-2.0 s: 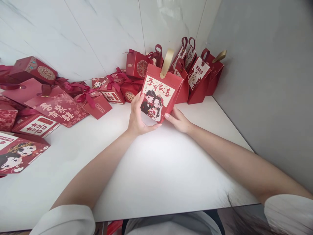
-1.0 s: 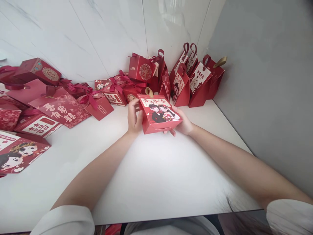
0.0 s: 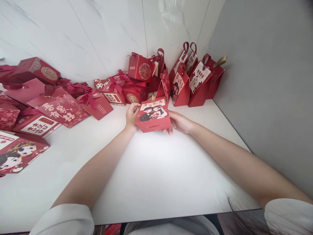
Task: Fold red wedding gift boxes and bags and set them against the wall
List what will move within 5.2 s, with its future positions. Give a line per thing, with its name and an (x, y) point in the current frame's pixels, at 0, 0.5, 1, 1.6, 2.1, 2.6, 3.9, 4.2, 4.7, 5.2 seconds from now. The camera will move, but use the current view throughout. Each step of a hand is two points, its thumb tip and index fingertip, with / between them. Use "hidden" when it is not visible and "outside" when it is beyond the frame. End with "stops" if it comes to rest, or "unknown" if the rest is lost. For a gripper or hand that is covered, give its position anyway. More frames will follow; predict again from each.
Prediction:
left hand: (144, 106)/(141, 108) (141, 102)/(148, 108) (145, 105)/(148, 109) (143, 104)/(142, 113) (142, 104)/(140, 113) (143, 103)/(143, 111) (143, 104)/(143, 111) (144, 103)/(142, 111) (144, 103)/(144, 109) (140, 104)/(138, 114)
right hand: (163, 109)/(157, 119) (164, 112)/(160, 122) (167, 112)/(162, 121) (163, 118)/(159, 125) (162, 118)/(159, 123) (162, 118)/(158, 122) (162, 116)/(159, 123) (162, 116)/(157, 122) (162, 118)/(158, 124) (164, 115)/(159, 113)

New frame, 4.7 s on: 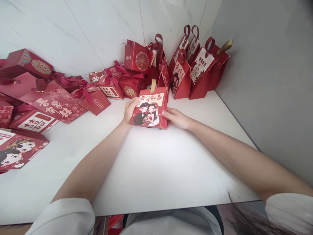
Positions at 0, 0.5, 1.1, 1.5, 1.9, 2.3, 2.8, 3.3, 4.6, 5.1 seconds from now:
left hand: (141, 96)/(141, 103) (137, 97)/(135, 108) (135, 94)/(140, 105) unknown
right hand: (160, 111)/(156, 118) (161, 108)/(157, 106) (165, 99)/(155, 111) (162, 106)/(157, 107) (160, 107)/(157, 108) (158, 109)/(156, 108) stops

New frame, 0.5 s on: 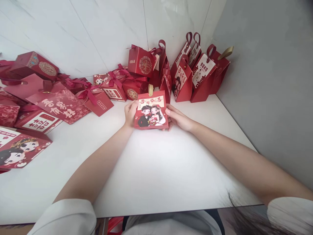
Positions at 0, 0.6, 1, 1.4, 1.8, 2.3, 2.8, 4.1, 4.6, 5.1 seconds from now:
right hand: (164, 110)/(159, 109) (168, 102)/(157, 113) (165, 108)/(159, 109) (163, 109)/(160, 110) stops

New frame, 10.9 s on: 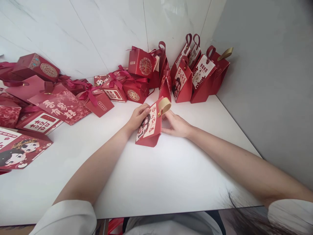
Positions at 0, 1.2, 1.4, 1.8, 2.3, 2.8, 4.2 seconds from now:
red gift bag with cartoon couple and gold ribbon: (150, 124) (153, 102) (153, 102) (153, 104) (153, 104) (156, 105) (146, 113)
left hand: (151, 108)/(148, 114) (142, 97)/(147, 101) (142, 97)/(147, 100) (143, 97)/(148, 100) (144, 96)/(149, 101) (145, 103)/(151, 103) (118, 99)/(129, 92)
right hand: (157, 131)/(154, 108) (163, 114)/(159, 119) (163, 114)/(159, 119) (162, 116)/(161, 122) (162, 117)/(160, 122) (170, 101)/(166, 110) (164, 116)/(161, 115)

